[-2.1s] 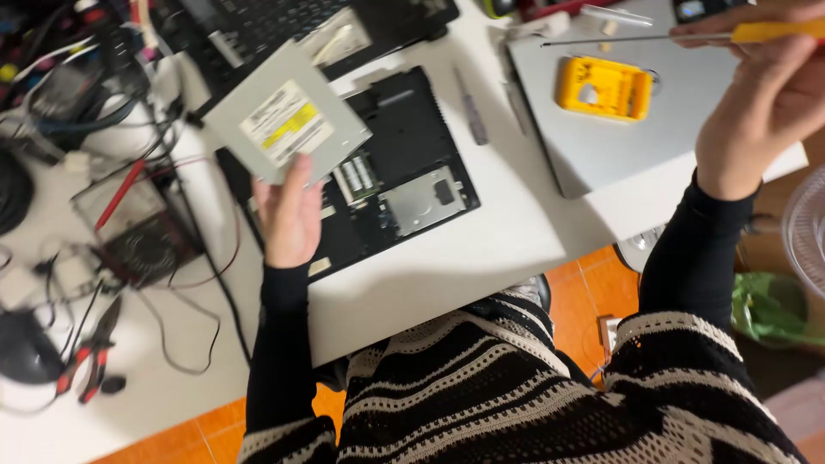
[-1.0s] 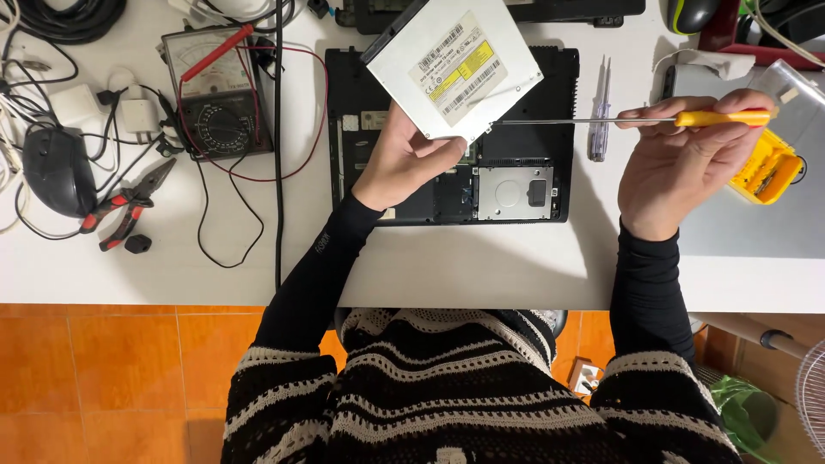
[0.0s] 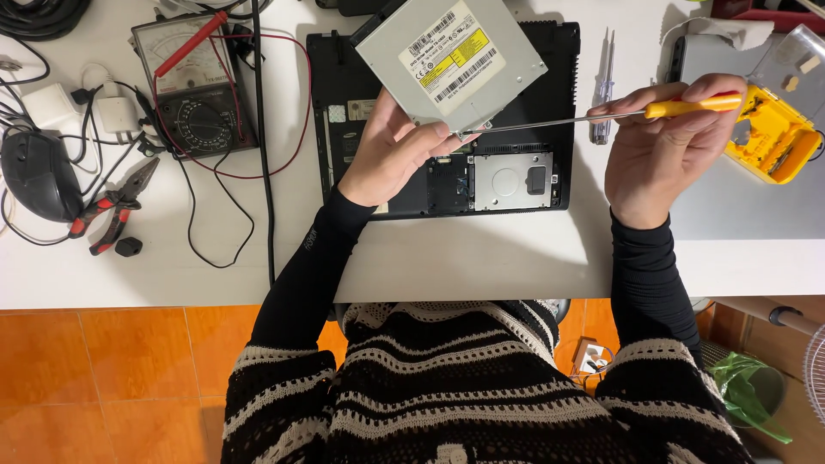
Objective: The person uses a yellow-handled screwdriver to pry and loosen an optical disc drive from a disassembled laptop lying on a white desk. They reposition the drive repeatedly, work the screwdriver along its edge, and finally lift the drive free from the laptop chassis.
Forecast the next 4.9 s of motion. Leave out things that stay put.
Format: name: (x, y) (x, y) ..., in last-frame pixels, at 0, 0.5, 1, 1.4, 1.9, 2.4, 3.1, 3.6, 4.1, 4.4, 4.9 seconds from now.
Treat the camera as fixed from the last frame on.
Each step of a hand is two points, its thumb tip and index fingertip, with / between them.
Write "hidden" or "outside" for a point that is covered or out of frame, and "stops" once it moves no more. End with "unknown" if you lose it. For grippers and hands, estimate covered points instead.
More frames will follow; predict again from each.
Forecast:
silver optical disc drive: (451, 59) (454, 64) (454, 66) (453, 67) (452, 67) (452, 68) (448, 66) (448, 63) (449, 60) (444, 52) (422, 46)
yellow-handled screwdriver: (625, 115) (628, 118) (627, 123) (624, 127) (622, 132) (622, 134) (623, 131) (628, 126) (634, 124) (707, 110) (611, 122)
left hand: (438, 132)/(436, 68) (447, 141)/(442, 73) (451, 146)/(443, 75) (445, 146)/(440, 78) (447, 139)/(441, 80) (445, 139)/(439, 78) (448, 139)/(433, 72) (452, 138)/(435, 72) (452, 141)/(436, 68) (450, 130)/(436, 56) (426, 120)/(420, 58)
right hand: (694, 113)/(685, 105) (691, 118)/(687, 108) (704, 127)/(687, 114) (695, 129)/(688, 117) (690, 138)/(688, 122) (689, 142)/(687, 126) (693, 143)/(690, 124) (707, 132)/(696, 119) (713, 132)/(701, 118) (815, 135)/(793, 89) (658, 156)/(706, 91)

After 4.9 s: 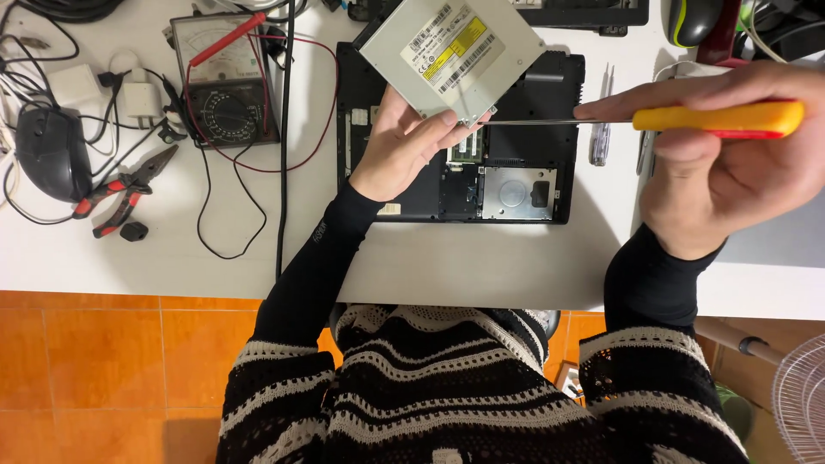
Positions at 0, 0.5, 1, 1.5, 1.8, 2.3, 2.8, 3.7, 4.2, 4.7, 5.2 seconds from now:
silver optical disc drive: (451, 52) (454, 51) (459, 49) (461, 49) (461, 51) (462, 52) (464, 49) (451, 31) (442, 25) stops
yellow-handled screwdriver: (638, 120) (628, 117) (631, 119) (631, 119) (627, 123) (608, 148) (582, 154) (572, 143) (563, 137) (572, 121) (574, 132)
left hand: (449, 120)/(448, 63) (450, 121)/(447, 61) (451, 121)/(449, 60) (454, 121)/(450, 58) (465, 128)/(454, 63) (463, 125)/(455, 63) (467, 127)/(458, 64) (443, 104)/(441, 44) (430, 105)/(428, 47) (430, 100)/(424, 38) (432, 100)/(428, 40)
right hand: (685, 146)/(719, 97) (666, 138)/(712, 94) (668, 144)/(714, 93) (663, 142)/(713, 92) (661, 154)/(710, 100) (647, 196)/(682, 126) (583, 209)/(620, 147) (553, 163)/(602, 136) (548, 159)/(575, 124) (588, 130)/(589, 89) (566, 144)/(589, 112)

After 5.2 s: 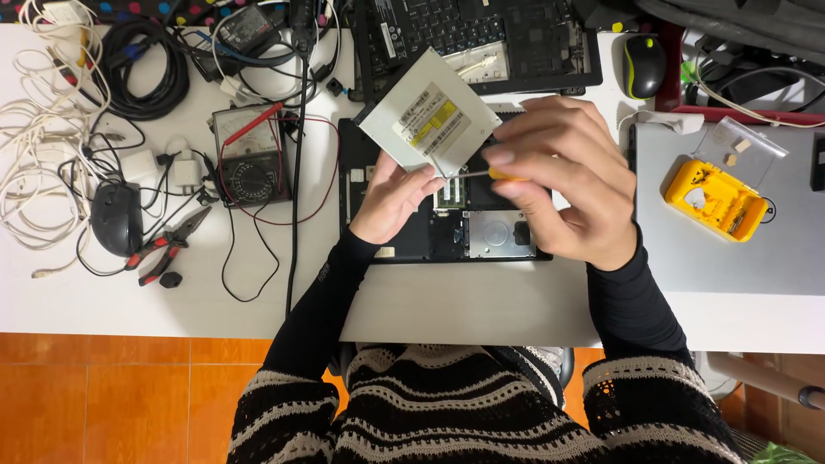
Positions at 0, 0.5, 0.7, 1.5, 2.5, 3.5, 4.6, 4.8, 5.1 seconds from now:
silver optical disc drive: (429, 116) (422, 113) (422, 112) (420, 113) (418, 113) (422, 113) (430, 135) (427, 113) (417, 116)
yellow-handled screwdriver: (494, 173) (490, 171) (487, 173) (491, 170) (496, 169) (519, 156) (512, 134) (510, 128) (499, 143)
left hand: (427, 171)/(421, 129) (422, 168)/(414, 125) (423, 168)/(414, 126) (423, 169)/(414, 127) (420, 167)/(412, 127) (422, 171)/(411, 128) (391, 172)/(410, 138) (428, 184)/(430, 144) (427, 165)/(437, 133)
right hand: (492, 182)/(499, 158) (485, 178)/(498, 148) (483, 196)/(494, 157) (488, 182)/(494, 157) (500, 174)/(505, 157) (542, 160)/(549, 119) (475, 135)/(490, 146) (472, 122)/(478, 135) (459, 136)/(468, 137)

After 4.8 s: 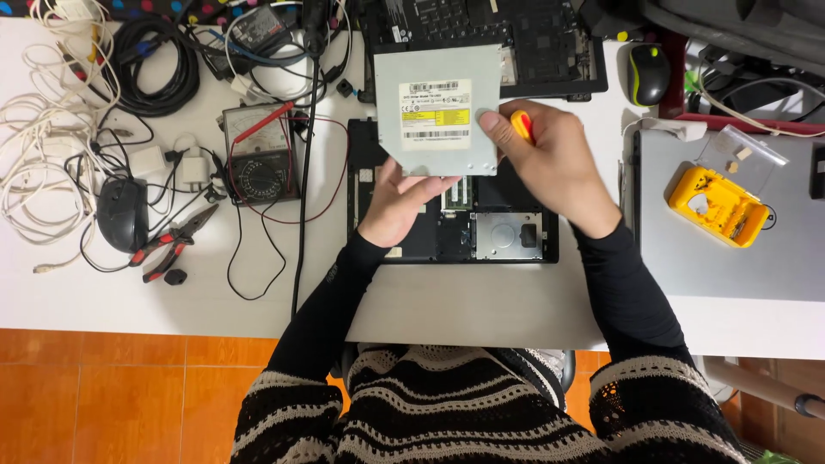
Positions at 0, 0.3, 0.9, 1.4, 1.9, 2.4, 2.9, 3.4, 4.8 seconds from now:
silver optical disc drive: (437, 111) (428, 114) (399, 94) (390, 100) (400, 110) (403, 115) (400, 116) (402, 117) (408, 117)
yellow-handled screwdriver: (521, 126) (510, 141) (686, 125) outside outside (822, 262) (810, 256) (811, 256) (818, 270)
left hand: (435, 181)/(438, 142) (436, 163)/(445, 131) (419, 147)/(413, 110) (407, 147)/(402, 115) (413, 158)/(413, 117) (419, 165)/(412, 122) (418, 167)/(398, 119) stops
right hand: (483, 120)/(488, 134) (471, 133)/(478, 135) (670, 131)/(677, 99) outside outside outside outside outside outside

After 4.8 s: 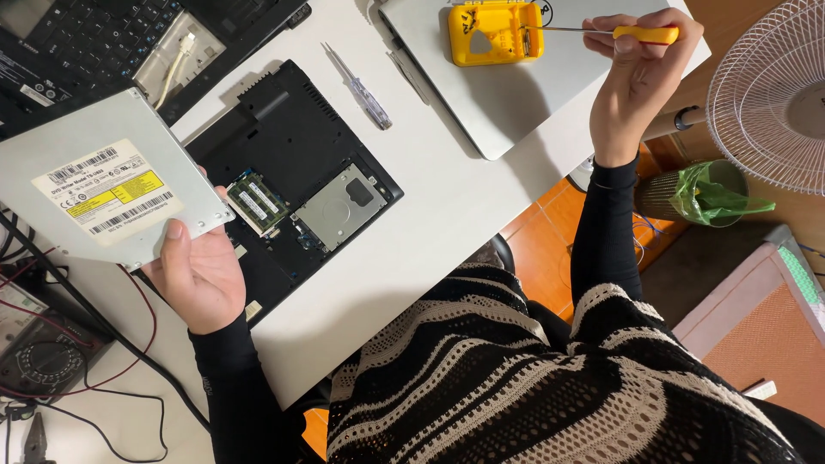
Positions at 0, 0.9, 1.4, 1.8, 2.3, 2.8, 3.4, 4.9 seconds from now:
silver optical disc drive: (108, 184) (131, 185) (144, 182) (154, 182) (159, 182) (172, 180) (181, 181) (187, 179)
yellow-handled screwdriver: (608, 32) (541, 24) (393, 43) (372, 85) (369, 97) (373, 99) (375, 104) (374, 111)
left hand: (180, 221)/(112, 189) (189, 235)/(170, 185) (230, 218)/(211, 186) (237, 218)/(215, 183) (238, 219)/(211, 183) (247, 222)/(224, 182) (253, 222)/(227, 183) (258, 222)/(231, 183)
right hand: (628, 30)/(641, 22) (585, 47)/(546, 27) (431, 37)/(427, 0) (401, 58)/(398, 42) (393, 72)/(391, 49) (399, 78)/(399, 53) (398, 81)/(397, 58) (399, 89)/(399, 71)

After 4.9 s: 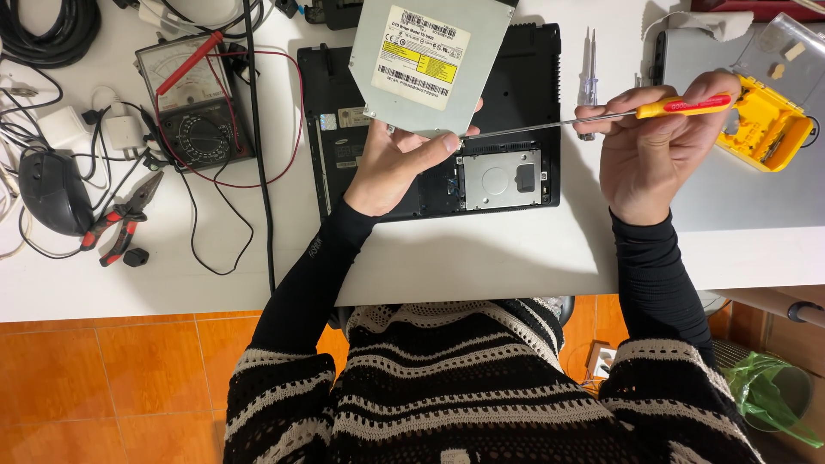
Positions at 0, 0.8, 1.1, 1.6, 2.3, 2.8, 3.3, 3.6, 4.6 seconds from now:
silver optical disc drive: (427, 61) (411, 48) (401, 41) (357, 30) (358, 31) (361, 31) (366, 28) (362, 30) (354, 28)
yellow-handled screwdriver: (621, 115) (634, 114) (692, 83) (618, 97) (571, 120) (562, 124) (563, 114) (548, 133) (505, 153)
left hand: (453, 143)/(455, 91) (446, 133)/(443, 80) (444, 122)/(445, 67) (419, 104)/(408, 46) (420, 108)/(422, 61) (422, 110)/(422, 59) (425, 108)/(427, 61) (423, 107)/(427, 64) (419, 107)/(424, 68)
right hand: (674, 114)/(682, 96) (696, 113)/(697, 92) (769, 80)/(784, 49) (676, 120)/(740, 53) (597, 153)/(662, 92) (579, 156)/(650, 94) (569, 129)/(655, 82) (532, 144)/(649, 103) (499, 186)/(534, 145)

